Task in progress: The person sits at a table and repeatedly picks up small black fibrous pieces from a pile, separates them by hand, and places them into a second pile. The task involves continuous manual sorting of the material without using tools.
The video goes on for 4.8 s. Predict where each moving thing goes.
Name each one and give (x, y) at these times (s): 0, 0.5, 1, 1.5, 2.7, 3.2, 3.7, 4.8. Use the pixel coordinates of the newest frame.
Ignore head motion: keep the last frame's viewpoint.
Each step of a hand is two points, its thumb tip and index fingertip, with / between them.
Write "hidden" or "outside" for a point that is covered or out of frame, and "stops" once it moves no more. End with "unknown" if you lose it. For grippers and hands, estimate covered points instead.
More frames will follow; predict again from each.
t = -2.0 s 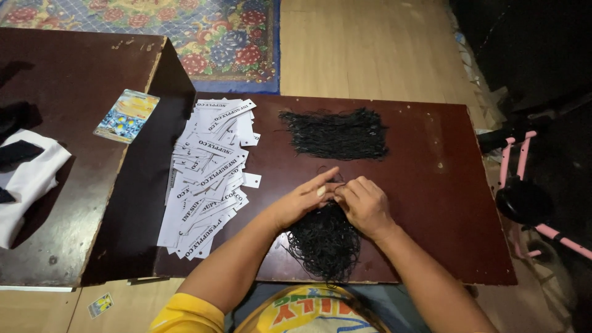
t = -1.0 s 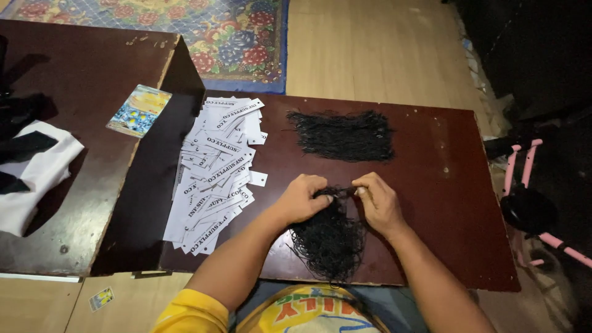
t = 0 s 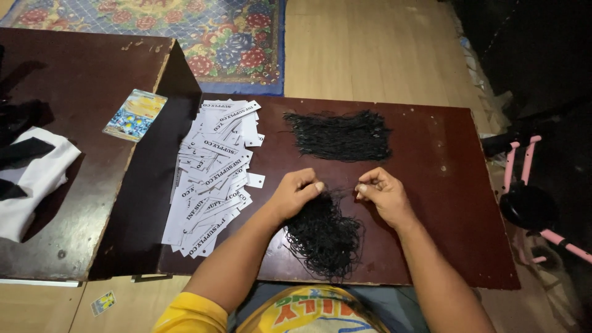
thin black string: (340, 191) (349, 188) (350, 189) (356, 179) (340, 168) stops
left hand: (321, 186)/(319, 189) (340, 210)/(337, 172) (342, 202)/(336, 164) (329, 184)/(332, 187) (303, 167)/(295, 168) (304, 168)/(296, 168) (303, 168)/(296, 168) (301, 176)/(302, 164)
right hand: (361, 188)/(361, 179) (360, 186)/(356, 177) (360, 186)/(352, 180) (385, 172)/(381, 169) (380, 173)/(376, 165) (382, 175)/(382, 170) (384, 172)/(381, 167) (386, 179)/(377, 175)

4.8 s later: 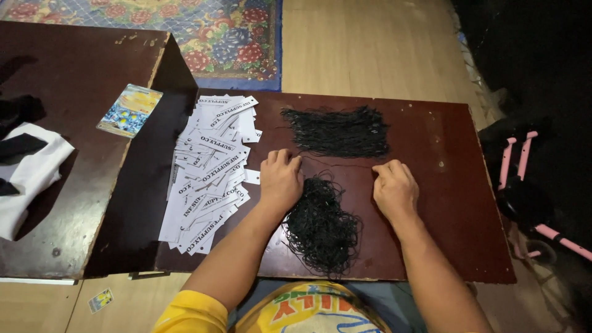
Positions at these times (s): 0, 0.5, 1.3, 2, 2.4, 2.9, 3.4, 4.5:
thin black string: hidden hidden hidden hidden hidden (336, 192) (343, 186) (344, 178)
left hand: (299, 173)/(299, 161) (304, 170)/(302, 154) (311, 179)/(311, 174) (314, 178)/(309, 176) (324, 198)/(320, 192) (330, 197)/(331, 191) (337, 212)/(330, 194) (325, 192)/(325, 192)
right hand: (383, 176)/(375, 171) (373, 172)/(377, 162) (361, 179)/(358, 166) (352, 184)/(348, 174) (347, 187)/(343, 179) (339, 196)/(339, 195) (351, 183)/(346, 181) (370, 174)/(366, 171)

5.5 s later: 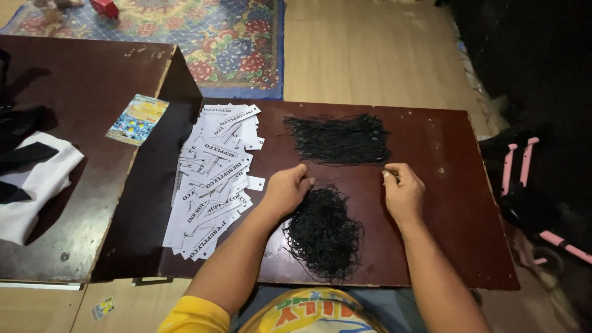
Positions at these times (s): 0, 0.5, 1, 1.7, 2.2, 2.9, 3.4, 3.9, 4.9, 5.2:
left hand: (311, 183)/(302, 182) (302, 172)/(294, 171) (296, 170)/(290, 169) (292, 173)/(292, 170) (290, 183)/(298, 172) (298, 183)/(301, 173) (294, 185)/(300, 170) (303, 181)/(300, 170) (301, 178)/(299, 158) (325, 216)/(320, 194)
right hand: (390, 174)/(388, 168) (382, 178)/(381, 174) (394, 176)/(392, 170) (391, 181)/(387, 175) (388, 192)/(380, 180) (380, 188)/(379, 178) (375, 190)/(377, 173) (370, 191)/(377, 172) (371, 190)/(378, 168) (346, 207)/(341, 197)

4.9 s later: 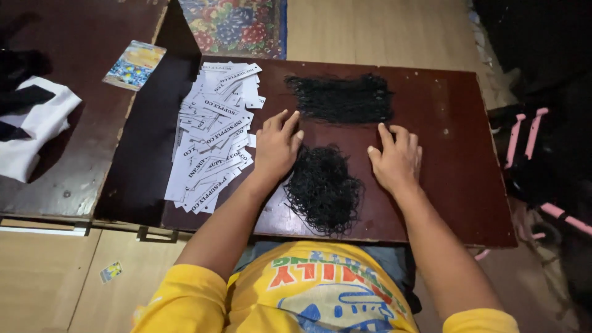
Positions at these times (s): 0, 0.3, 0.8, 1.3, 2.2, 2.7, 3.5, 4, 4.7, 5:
left hand: (302, 135)/(300, 115) (326, 174)/(321, 152) (307, 152)/(311, 141) (306, 150)/(309, 137) (318, 165)/(319, 137) (323, 166)/(326, 154) (332, 135)/(338, 125) (351, 161)/(347, 131) (314, 133)/(314, 135) (351, 165)/(349, 133)
right hand: (372, 150)/(381, 128) (347, 165)/(342, 155) (349, 165)/(350, 157) (354, 167)/(353, 162) (358, 166)/(357, 162) (356, 169)/(355, 162) (355, 154)/(356, 151) (353, 146)/(352, 142) (380, 138)/(379, 136) (348, 147)/(349, 145)

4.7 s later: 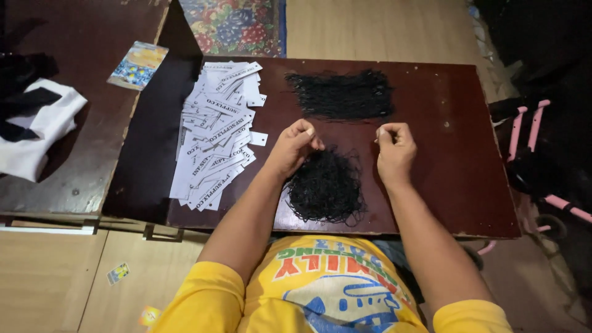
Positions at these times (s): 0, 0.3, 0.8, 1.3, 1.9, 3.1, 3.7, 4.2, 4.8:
thin black string: (350, 145) (349, 151) (352, 125) (343, 132) (347, 128) (345, 125) (350, 123) (348, 123) hidden
left hand: (316, 129)/(316, 131) (353, 160)/(351, 129) (317, 124)/(321, 126) (306, 133)/(299, 130) (310, 141)/(311, 120) (316, 144)/(305, 123) (314, 142)/(310, 117) (322, 152)/(322, 131) (324, 149)/(318, 129)
right hand: (381, 133)/(381, 131) (350, 142)/(351, 140) (387, 127)/(389, 124) (383, 134)/(383, 129) (388, 141)/(385, 133) (382, 142)/(382, 131) (391, 139)/(393, 125) (371, 144)/(371, 134) (365, 150)/(361, 140)

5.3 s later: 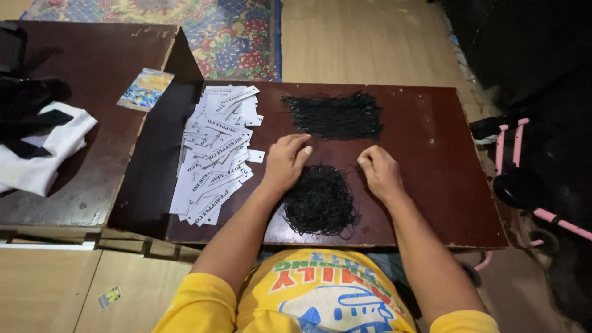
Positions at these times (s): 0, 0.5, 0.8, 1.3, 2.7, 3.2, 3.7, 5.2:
thin black string: (355, 166) (351, 164) (352, 161) (351, 158) (332, 148) (334, 148) (334, 148) (337, 139)
left hand: (311, 149)/(311, 136) (358, 175)/(356, 151) (346, 167)/(348, 162) (348, 164)/(349, 164) (286, 148)/(290, 140) (297, 157)/(294, 155) (296, 157)/(294, 155) (308, 156)/(298, 134)
right hand: (360, 159)/(362, 158) (354, 150)/(350, 146) (361, 150)/(358, 145) (357, 148)/(353, 143) (376, 155)/(372, 148) (368, 157)/(370, 149) (369, 158)/(372, 149) (368, 156)/(376, 141)

